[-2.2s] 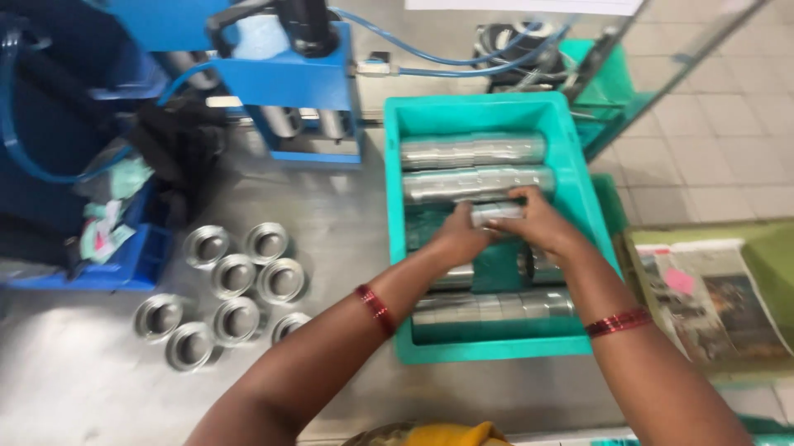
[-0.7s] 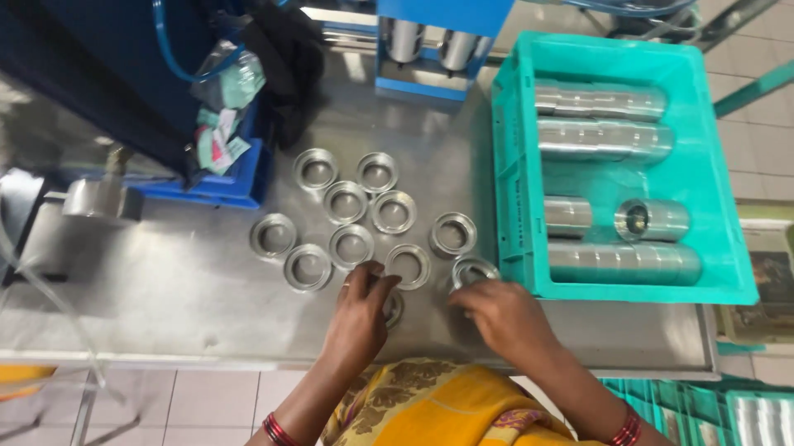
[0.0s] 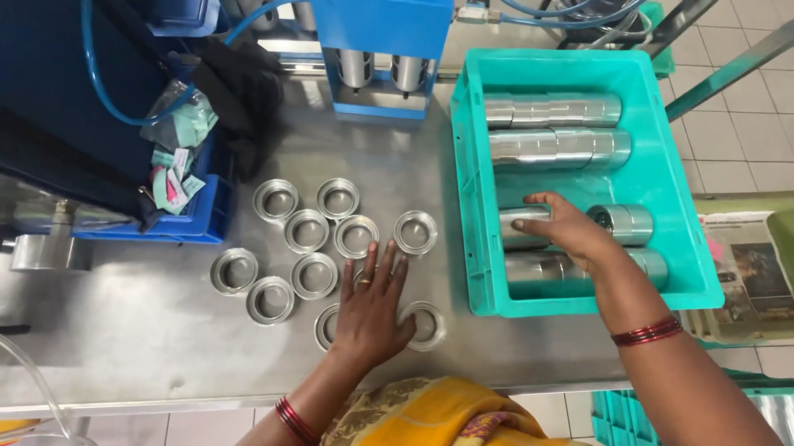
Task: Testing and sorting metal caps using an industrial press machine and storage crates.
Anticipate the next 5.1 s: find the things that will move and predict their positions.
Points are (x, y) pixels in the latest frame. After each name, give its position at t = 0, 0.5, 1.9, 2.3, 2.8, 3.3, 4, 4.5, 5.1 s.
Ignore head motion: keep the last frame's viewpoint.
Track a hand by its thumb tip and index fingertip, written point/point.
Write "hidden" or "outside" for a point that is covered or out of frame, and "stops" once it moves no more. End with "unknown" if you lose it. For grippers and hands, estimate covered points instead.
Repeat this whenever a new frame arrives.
round steel cap: (422, 326) (393, 291) (379, 314) (377, 311) (381, 302) (370, 307) (353, 314) (332, 301) (332, 296)
round steel cap: (334, 327) (322, 313) (305, 297) (305, 297) (305, 297) (305, 297) (305, 297) (305, 297) (276, 266)
round steel cap: (533, 225) (564, 211) (418, 241) stops
round steel cap: (509, 228) (509, 228) (511, 227) (541, 253) (462, 287) (462, 287) (397, 336) (300, 376) (292, 335)
round steel cap: (619, 224) (619, 224) (619, 224) (619, 224) (619, 224) (585, 209) (592, 209) (411, 312) (405, 272)
left hand: (410, 316)/(406, 253) (380, 280)/(388, 238) (371, 247)/(372, 212) (365, 299)/(374, 244) (373, 288)/(386, 253) (384, 287)/(391, 263) (382, 326)/(358, 267) (319, 347)/(345, 293) (290, 312)/(316, 287)
right hand: (517, 223)/(527, 198) (606, 206)/(599, 176) (511, 206)/(515, 191) (567, 231)/(532, 218) (485, 309)/(468, 289) (593, 212)/(603, 169) (600, 222)/(598, 182) (417, 346)/(387, 323) (426, 318)/(423, 302)

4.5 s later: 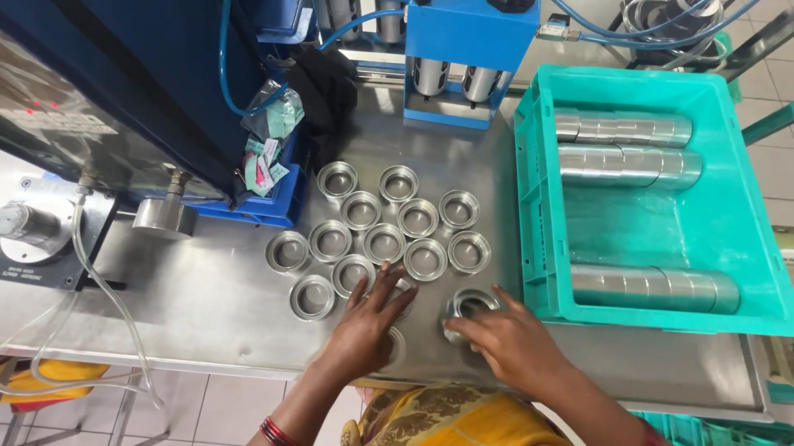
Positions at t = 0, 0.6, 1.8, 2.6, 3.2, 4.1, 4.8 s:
round steel cap: (354, 275) (343, 256) (337, 261) stops
round steel cap: (386, 347) (386, 305) hidden hidden hidden hidden hidden
round steel cap: (471, 312) (473, 267) stops
round steel cap: hidden (437, 323) (453, 307) (419, 312) (422, 302) (429, 296) (436, 295)
round steel cap: hidden hidden (653, 201) (491, 307) stops
round steel cap: hidden hidden (610, 275) (610, 275) (600, 273) (579, 269) (519, 348)
left hand: (381, 336)/(409, 287) (357, 299)/(383, 278) (434, 308)/(440, 267) (413, 303)/(422, 255) (406, 292)/(421, 251) (411, 287)/(424, 258) (409, 291)/(424, 260)
right hand: (477, 345)/(449, 319) (494, 315)/(492, 298) (691, 203)/(679, 158) (501, 344)/(468, 324) (548, 290)/(531, 273) (599, 275)/(589, 243) (608, 274)/(615, 247)

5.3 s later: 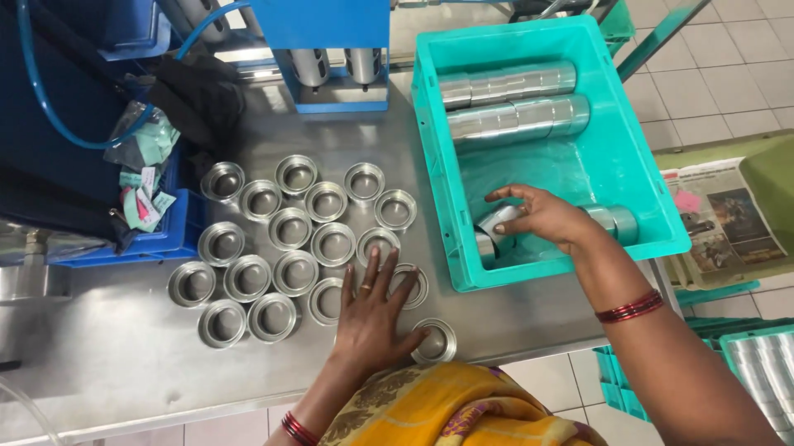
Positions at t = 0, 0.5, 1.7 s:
round steel cap: (330, 301) (336, 295) (287, 308)
round steel cap: (501, 225) (530, 208) (417, 294)
left hand: (423, 330)/(410, 266) (367, 324)/(394, 287) (260, 350)/(281, 308)
right hand: (497, 233)/(488, 201) (570, 202)/(558, 171) (427, 323)/(412, 313)

